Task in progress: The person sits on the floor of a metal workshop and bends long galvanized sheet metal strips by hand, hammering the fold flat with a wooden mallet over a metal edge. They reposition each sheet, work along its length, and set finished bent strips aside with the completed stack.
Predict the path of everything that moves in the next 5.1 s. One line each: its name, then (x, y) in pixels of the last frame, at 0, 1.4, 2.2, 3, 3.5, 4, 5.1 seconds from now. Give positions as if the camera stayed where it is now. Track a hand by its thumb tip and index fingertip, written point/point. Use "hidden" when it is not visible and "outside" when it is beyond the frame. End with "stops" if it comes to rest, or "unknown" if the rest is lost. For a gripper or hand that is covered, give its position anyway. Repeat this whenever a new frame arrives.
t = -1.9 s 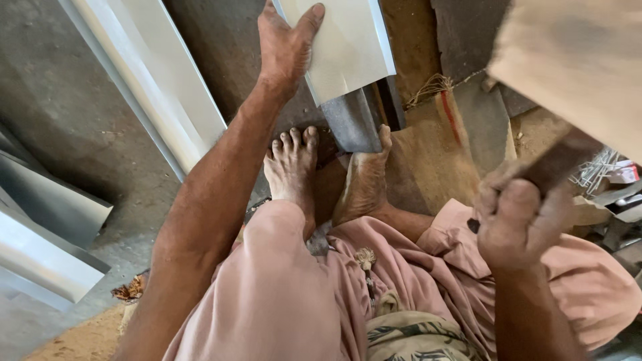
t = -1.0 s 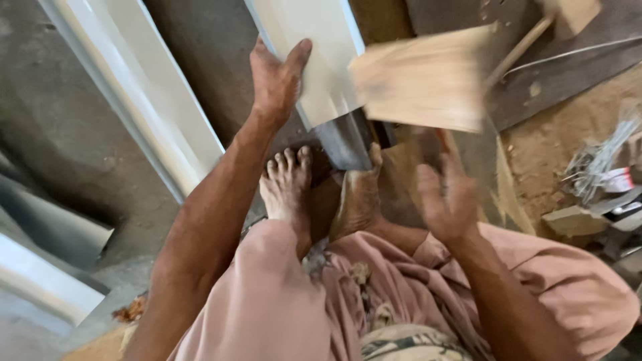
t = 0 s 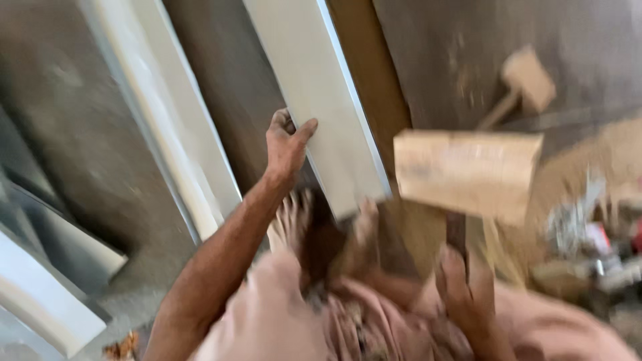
wooden mallet with dark handle: (463, 191) outside outside outside (412, 64) (383, 118) (458, 147)
galvanized sheet metal strip: (319, 105) (323, 80) (317, 86) (318, 90) (312, 100) (318, 136) (322, 136)
left hand: (313, 119)/(301, 107) outside outside outside outside (308, 64)/(290, 31) (324, 141)/(307, 128)
right hand: (450, 248)/(444, 267) outside (344, 62)/(366, 71) (356, 42)/(372, 47) (361, 109)/(381, 112) (382, 195)/(399, 198) (420, 179)/(420, 182)

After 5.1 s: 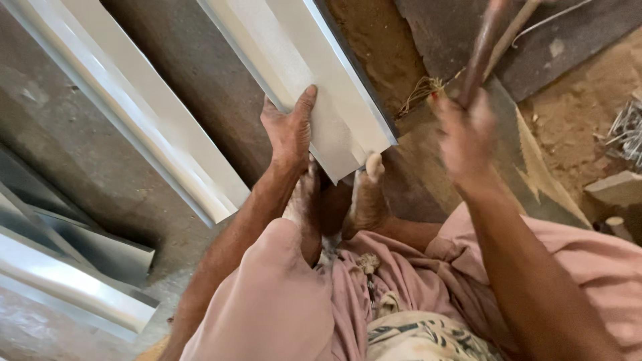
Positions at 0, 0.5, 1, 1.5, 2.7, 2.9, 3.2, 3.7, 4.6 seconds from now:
wooden mallet with dark handle: (483, 50) (499, 94) (483, 101) (450, 39) outside outside outside outside outside
galvanized sheet metal strip: (306, 80) (330, 97) (333, 105) (273, 4) outside outside outside (276, 7) hidden
left hand: (309, 86)/(288, 74) (304, 66)/(283, 58) (310, 83)/(286, 72) outside outside outside outside outside unknown
right hand: (436, 106)/(437, 108) (464, 178)/(468, 184) (456, 191)/(460, 195) (439, 144)/(444, 150) outside outside outside outside (395, 108)/(417, 90)

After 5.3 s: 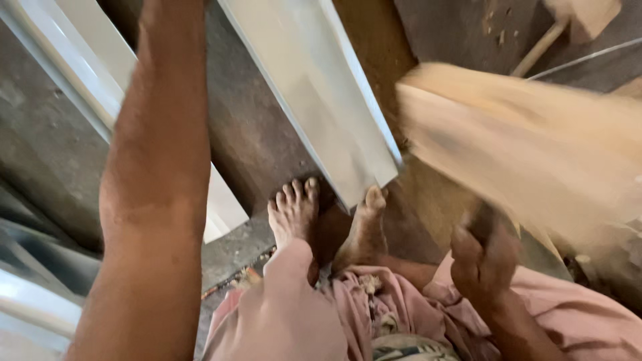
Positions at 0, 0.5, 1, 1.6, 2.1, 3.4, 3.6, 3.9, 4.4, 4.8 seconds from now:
wooden mallet with dark handle: (522, 155) (474, 107) (434, 142) (426, 177) (462, 140) (453, 156) (453, 127) (484, 97) (488, 106) (487, 110)
galvanized sheet metal strip: hidden (272, 87) (166, 164) stops
galvanized sheet metal strip: (35, 306) (35, 306) (35, 306) outside outside (312, 88) (317, 87) (317, 87) (317, 84) (301, 68)
right hand: (449, 226)/(443, 224) (450, 183)/(443, 202) (367, 179)/(367, 207) (454, 251)/(431, 298) (447, 231)/(445, 238) (452, 240)/(453, 240) (450, 224)/(455, 227) (457, 214)/(463, 205) (437, 195)/(444, 187) (413, 176)/(439, 152)

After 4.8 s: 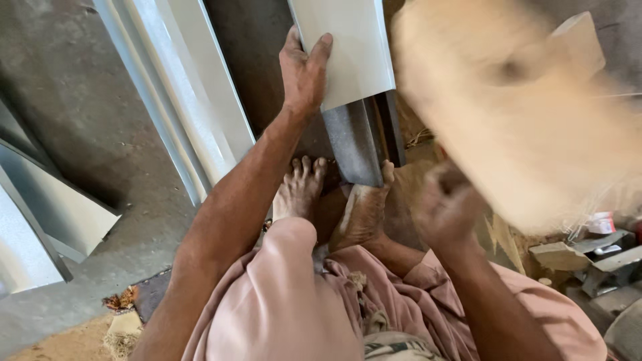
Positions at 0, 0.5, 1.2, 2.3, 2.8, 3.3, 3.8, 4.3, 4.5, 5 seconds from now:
wooden mallet with dark handle: (512, 115) (437, 65) (439, 138) (439, 137) outside outside outside outside outside outside
galvanized sheet metal strip: (343, 50) (334, 25) (347, 76) (338, 79) (328, 4) (341, 6) (343, 5) (342, 9) (340, 9) (337, 13)
left hand: (326, 37)/(321, 26) (326, 36)/(321, 27) (344, 106)/(336, 95) (349, 130)/(337, 117) outside outside outside outside outside outside
right hand: (432, 167)/(459, 149) (431, 171)/(446, 165) (460, 190)/(475, 193) (452, 204)/(466, 205) (502, 95)/(502, 107) outside outside outside outside outside

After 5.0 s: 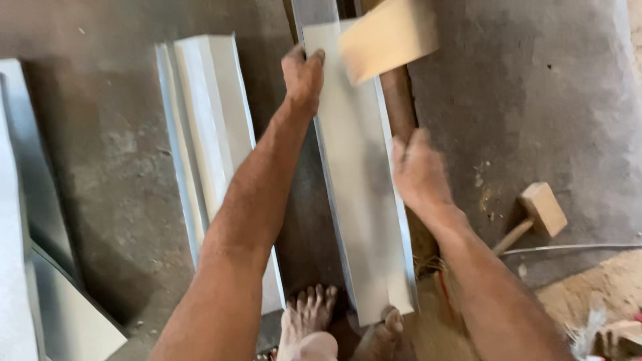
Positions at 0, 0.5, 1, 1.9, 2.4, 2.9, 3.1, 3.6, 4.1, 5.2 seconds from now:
wooden mallet with dark handle: (389, 55) (383, 106) (407, 91) (477, 199) (432, 222) (391, 299) (514, 294) (499, 261) (453, 281) (535, 316)
galvanized sheet metal strip: (359, 170) (356, 171) (356, 174) (345, 182) (345, 213) (347, 209) (352, 207) (355, 216) (364, 233) (362, 214)
left hand: (321, 50)/(324, 43) (321, 44)/(313, 36) (344, 62)/(340, 33) (348, 102)/(345, 69) (349, 148)/(342, 118) (348, 169)/(343, 133) (339, 189)/(303, 155) (355, 211)/(343, 197) (353, 194)/(337, 187) (358, 194)/(347, 183)
right hand: (405, 127)/(419, 130) (394, 184)/(413, 186) (417, 180)/(420, 190) (433, 250)/(436, 248) (424, 321)/(429, 316) (415, 348)/(424, 349) (470, 338)/(464, 330) (442, 301)/(446, 299) outside outside/(474, 360)

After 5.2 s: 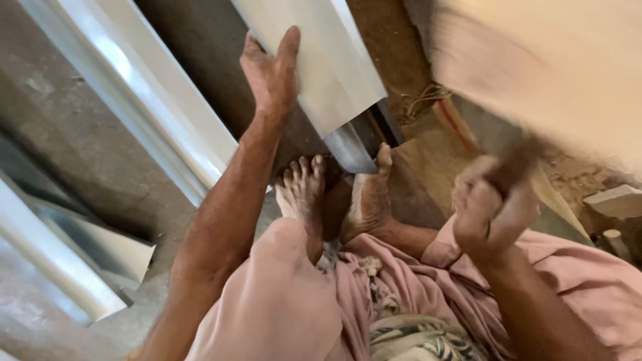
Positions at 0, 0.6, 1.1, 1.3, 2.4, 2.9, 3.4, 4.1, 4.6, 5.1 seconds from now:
wooden mallet with dark handle: (542, 85) (535, 97) (449, 78) (436, 3) outside outside outside outside (383, 79) (530, 75)
galvanized sheet metal strip: (316, 60) (320, 72) (292, 12) (295, 4) (305, 8) (299, 4) (306, 17) (322, 42) (320, 52) (318, 65)
left hand: (293, 31)/(281, 26) (327, 87)/(314, 82) outside outside outside outside outside outside unknown
right hand: (470, 175)/(469, 170) (479, 224)/(476, 226) (451, 173)/(461, 165) (437, 122)/(445, 118) outside outside outside (407, 97)/(413, 105) (412, 154)/(425, 142) (473, 176)/(479, 178)

